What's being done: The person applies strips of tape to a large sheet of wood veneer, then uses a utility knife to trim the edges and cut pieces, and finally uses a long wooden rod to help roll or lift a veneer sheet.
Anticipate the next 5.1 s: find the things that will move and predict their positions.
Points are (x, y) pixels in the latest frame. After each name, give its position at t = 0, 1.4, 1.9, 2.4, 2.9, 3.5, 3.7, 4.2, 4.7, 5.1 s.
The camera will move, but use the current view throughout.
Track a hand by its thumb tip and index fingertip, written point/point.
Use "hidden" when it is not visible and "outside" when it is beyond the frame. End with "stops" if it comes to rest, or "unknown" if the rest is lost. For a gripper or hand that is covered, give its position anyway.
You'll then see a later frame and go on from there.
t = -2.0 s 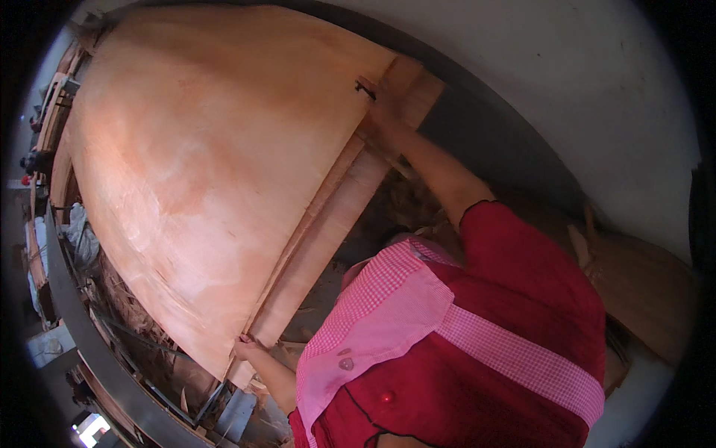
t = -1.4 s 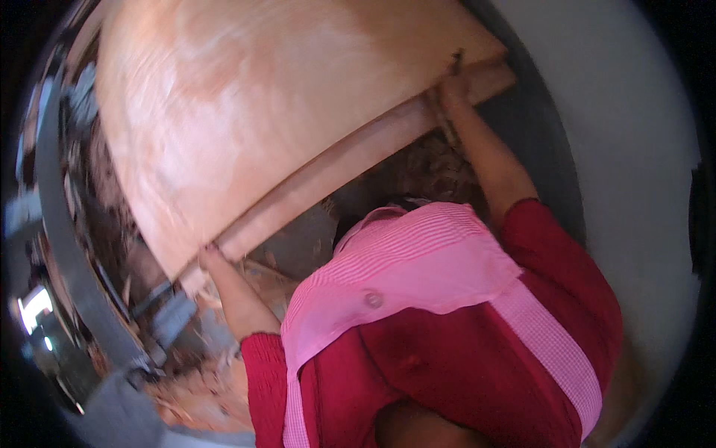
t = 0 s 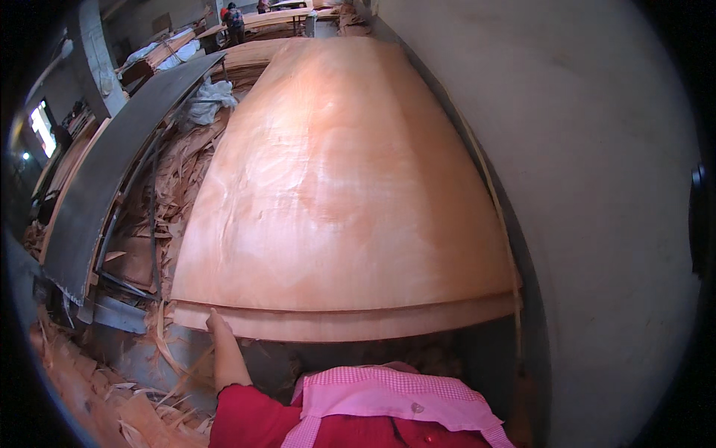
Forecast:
long bamboo rod: (492, 196) (64, 223) (47, 228) (38, 230) (33, 226) (35, 225) (37, 225) (45, 226) (51, 220) (40, 254)
black utility knife: hidden (116, 257) (78, 256) (62, 256) (49, 254) (46, 249) (47, 250) (50, 258) stops
left hand: (215, 308)/(218, 313) (146, 405)/(149, 404) (96, 404)/(100, 405) (93, 394)/(96, 397) (53, 316)/(55, 318) (45, 310)/(45, 311) (40, 285)/(41, 284) (41, 263)/(41, 261) (43, 254)/(44, 251) (44, 244)/(46, 243)
right hand: (519, 367)/(522, 377) (114, 263)/(116, 269) (76, 261)/(78, 264) (61, 259)/(62, 261) (48, 257)/(49, 259) (45, 251)/(46, 253) (47, 252)/(47, 254) (50, 260)/(50, 263) stops

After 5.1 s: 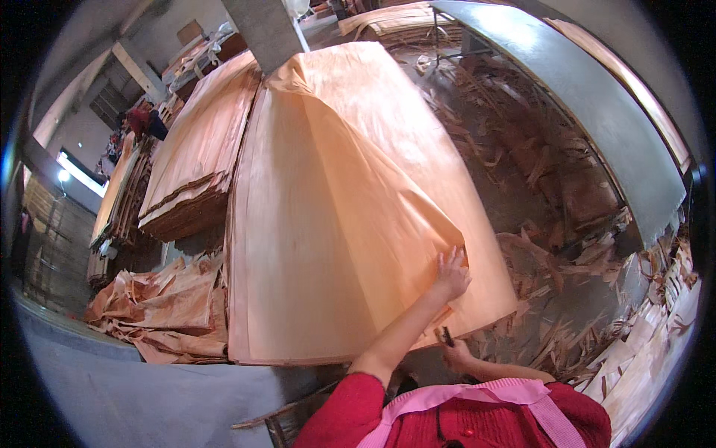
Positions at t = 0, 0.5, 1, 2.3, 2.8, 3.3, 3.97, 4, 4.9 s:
long bamboo rod: (439, 336) (481, 270) (533, 294) (667, 176) (686, 195) (682, 188) (684, 153) (686, 156) (650, 126)
black utility knife: (447, 337) (544, 299) (573, 313) hidden hidden (690, 197) hidden hidden (672, 193)
large veneer sheet with split edge: (392, 190) (421, 166) (460, 177) (596, 106) (609, 114) (622, 125) (626, 137) stops
left hand: (468, 281)/(462, 274) (485, 227)/(461, 220) (526, 263)/(509, 250) (675, 154)/(667, 139) (636, 164)/(627, 153) (638, 181)/(629, 173) (640, 185)/(632, 177) (640, 185)/(632, 178) (650, 186)/(642, 182)
right hand: (439, 342)/(442, 349) (534, 317)/(532, 318) (571, 328)/(567, 325) unknown

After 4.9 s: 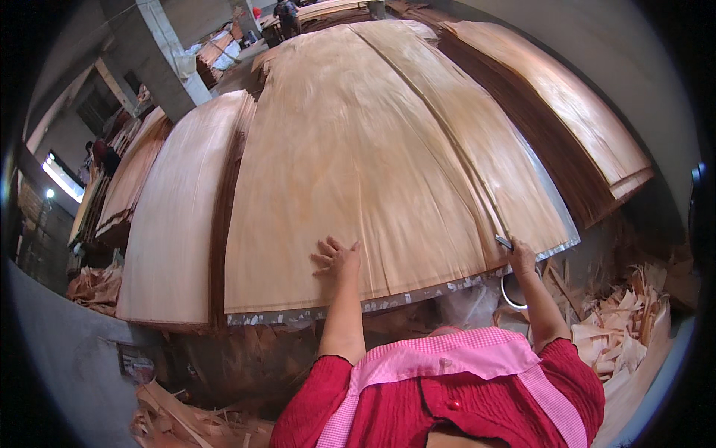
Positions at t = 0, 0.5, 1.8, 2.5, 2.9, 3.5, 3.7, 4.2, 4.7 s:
long bamboo rod: (445, 129) (455, 130) (449, 148) stops
black utility knife: (505, 243) (525, 226) (533, 307) (489, 299) (524, 291) (517, 305) (516, 306) (536, 288) (514, 292)
large veneer sheet with split edge: (364, 168) (413, 161) stops
white tape strip: hidden hidden hidden (458, 297) (519, 295) (566, 323) (517, 310) (525, 284) (443, 348)
left hand: (357, 244)/(327, 238) (350, 249)/(326, 241) (453, 324)/(446, 322) (458, 305)/(452, 303) (515, 305)/(519, 281) (505, 309)/(501, 312) (506, 294)/(504, 287) (503, 287)/(499, 287) (344, 399)/(336, 403)
right hand: (509, 247)/(511, 238) (527, 232)/(531, 230) (528, 311)/(521, 308) (484, 304)/(480, 308) (528, 301)/(523, 299) (521, 313)/(517, 309) (520, 319)/(518, 315) (530, 288)/(530, 283) (508, 298)/(505, 295)

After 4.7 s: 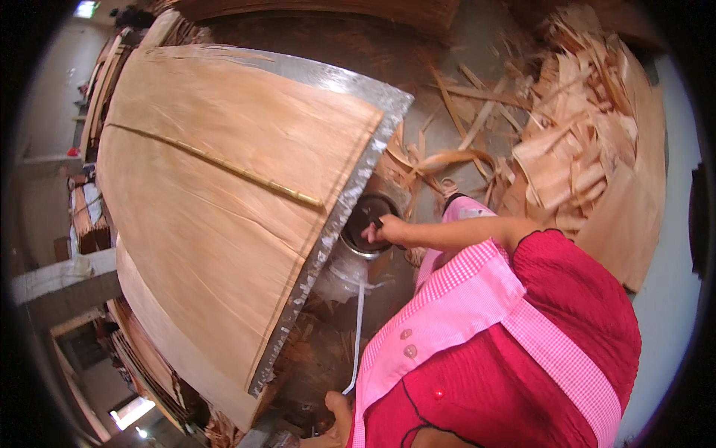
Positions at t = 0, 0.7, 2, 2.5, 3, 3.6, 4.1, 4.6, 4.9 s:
black utility knife: (378, 226) (407, 41) outside (179, 13) (150, 60) (154, 51) (156, 60) stops
white tape strip: (360, 319) (404, 54) outside (178, 19) (150, 62) (161, 49) (157, 61) stops
left hand: (340, 390)/(339, 396) (374, 61)/(358, 54) (195, 35)/(190, 36) (147, 61)/(141, 68) (153, 68)/(147, 72) (156, 54)/(153, 59) stops
right hand: (374, 240)/(368, 240) (413, 53)/(410, 57) outside (180, 15)/(180, 17) (152, 58)/(155, 56) (156, 51)/(158, 50) (157, 59)/(162, 55) stops

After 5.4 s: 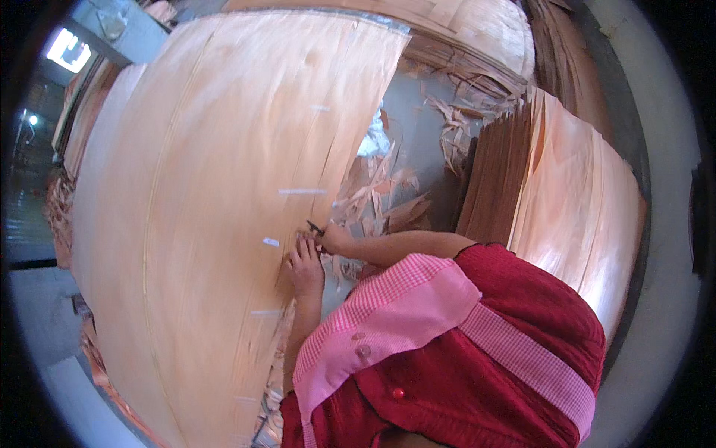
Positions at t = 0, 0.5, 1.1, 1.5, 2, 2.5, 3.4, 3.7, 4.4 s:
black utility knife: (315, 228) (321, 228) (320, 229) (355, 228) (296, 262) (296, 233) (286, 293) stops
white tape strip: (310, 240) (308, 238) (338, 243) (358, 245) (296, 277) (297, 250) (284, 307) (283, 307) (290, 306)
left hand: (313, 253)/(309, 238) (308, 247)/(304, 237) (315, 248)/(308, 234) (315, 296)/(295, 283) (315, 291)/(289, 282) (298, 266)/(282, 255) (305, 322)/(284, 316) (303, 325)/(284, 317) (299, 319)/(285, 311)
right hand: (314, 239)/(323, 243) (315, 241)/(321, 245) (334, 227)/(333, 222) (352, 245)/(360, 246) (295, 280)/(301, 280) (293, 248)/(303, 250) (286, 309)/(295, 306) (286, 307)/(295, 306) (290, 304)/(301, 300)

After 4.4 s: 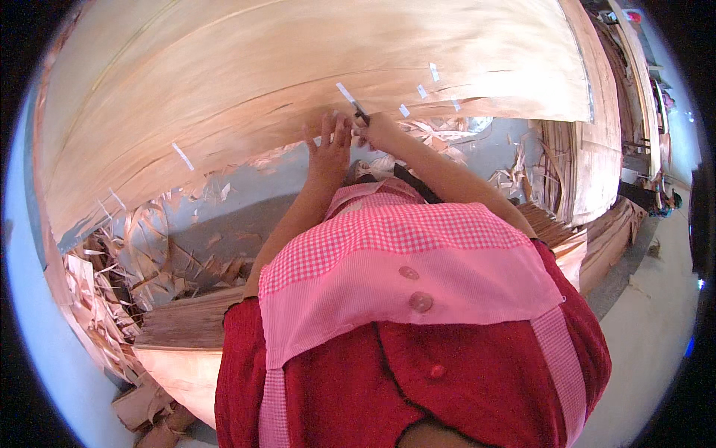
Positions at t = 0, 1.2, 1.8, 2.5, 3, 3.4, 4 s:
black utility knife: (361, 114) (349, 132) (305, 86) (306, 117) (396, 154) (365, 161) (290, 170)
white tape strip: (350, 125) (329, 129) (315, 165) hidden hidden (350, 173) (284, 211)
left hand: (345, 143)/(346, 123) (278, 131)/(278, 107) (273, 116)/(282, 96) (288, 139)/(294, 115) (339, 108)/(335, 66) (224, 162)/(198, 142) (244, 152)/(237, 128)
right hand: (355, 124)/(363, 133) (328, 133)/(329, 139) (290, 96)/(300, 110) (310, 126)/(319, 129) (377, 161)/(377, 158) (349, 169)/(347, 172) (274, 179)/(278, 180)

